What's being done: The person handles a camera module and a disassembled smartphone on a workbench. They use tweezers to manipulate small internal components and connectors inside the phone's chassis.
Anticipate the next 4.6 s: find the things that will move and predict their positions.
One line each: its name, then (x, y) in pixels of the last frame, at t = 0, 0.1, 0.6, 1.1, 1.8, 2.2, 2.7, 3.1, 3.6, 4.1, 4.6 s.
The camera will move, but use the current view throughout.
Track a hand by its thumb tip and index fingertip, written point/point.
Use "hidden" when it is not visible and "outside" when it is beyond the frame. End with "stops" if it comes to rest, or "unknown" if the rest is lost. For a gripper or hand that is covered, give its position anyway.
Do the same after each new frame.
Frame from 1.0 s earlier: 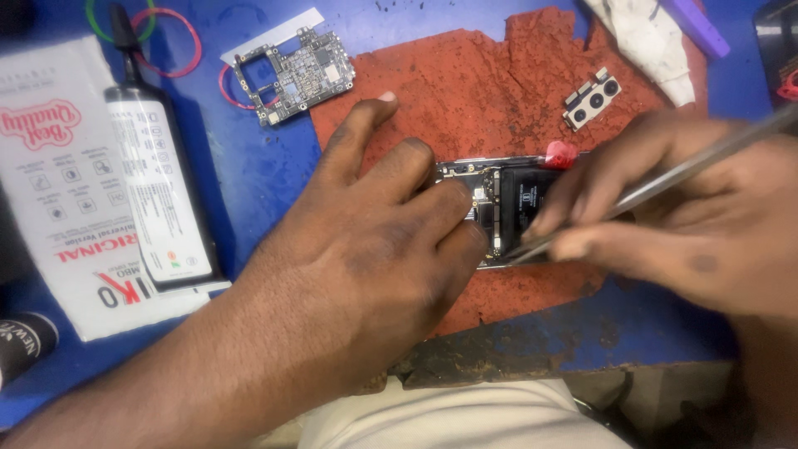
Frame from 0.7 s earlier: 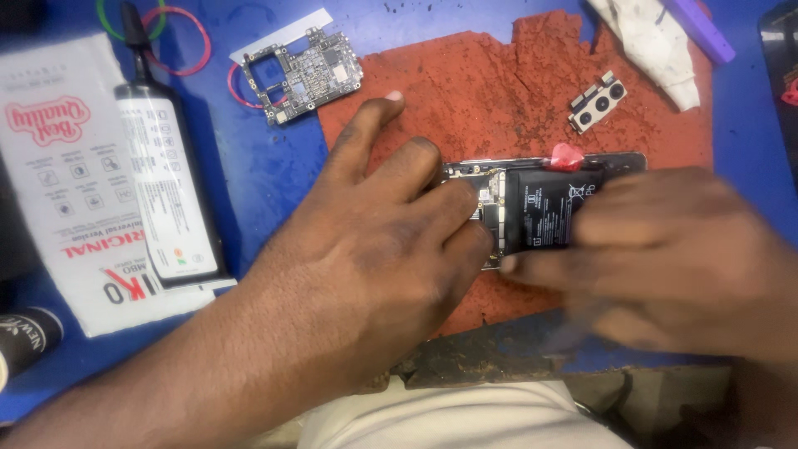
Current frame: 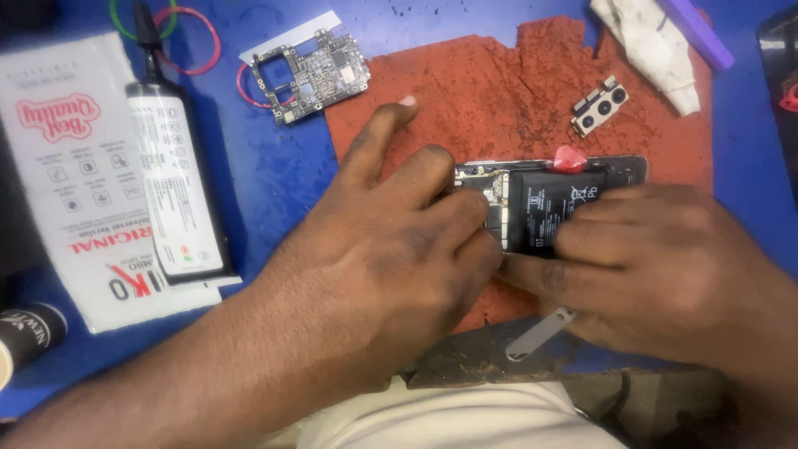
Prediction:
metal tweezers: (559, 321) (561, 322) (548, 323) (537, 322) (522, 328) (517, 334) (506, 334) (504, 336) (618, 279) (620, 273) (613, 294)
left hand: (461, 267)/(457, 258) (466, 273)/(459, 260) (456, 285)/(454, 267) (457, 292)/(450, 277) (457, 289)/(457, 282) (433, 269)/(432, 259) (407, 306)/(395, 309) (409, 310)/(400, 305) (421, 332)/(398, 339) (423, 321)/(391, 314) (418, 321)/(404, 319)
right hand: (548, 302)/(517, 267) (547, 301)/(517, 267) (538, 301)/(516, 267) (535, 299)/(514, 269) (530, 294)/(521, 279) (512, 281)/(511, 278) (513, 292)/(492, 265) (515, 299)/(492, 269) (578, 237)/(556, 233) (528, 286)/(537, 271) (517, 297)/(517, 282)

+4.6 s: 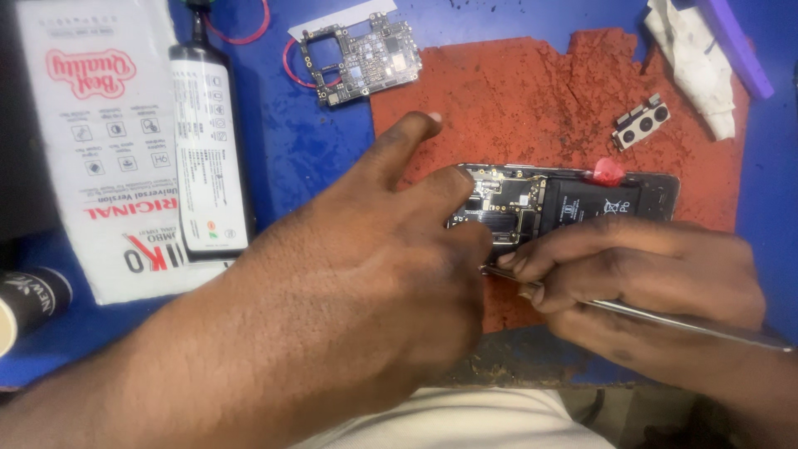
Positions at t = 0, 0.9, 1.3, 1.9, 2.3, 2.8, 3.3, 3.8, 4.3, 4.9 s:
left hand: (437, 326)/(421, 324) (429, 324)/(430, 320) (432, 326)/(434, 323) (435, 322)/(442, 314) (436, 332)/(432, 321) (431, 336)/(427, 323) stops

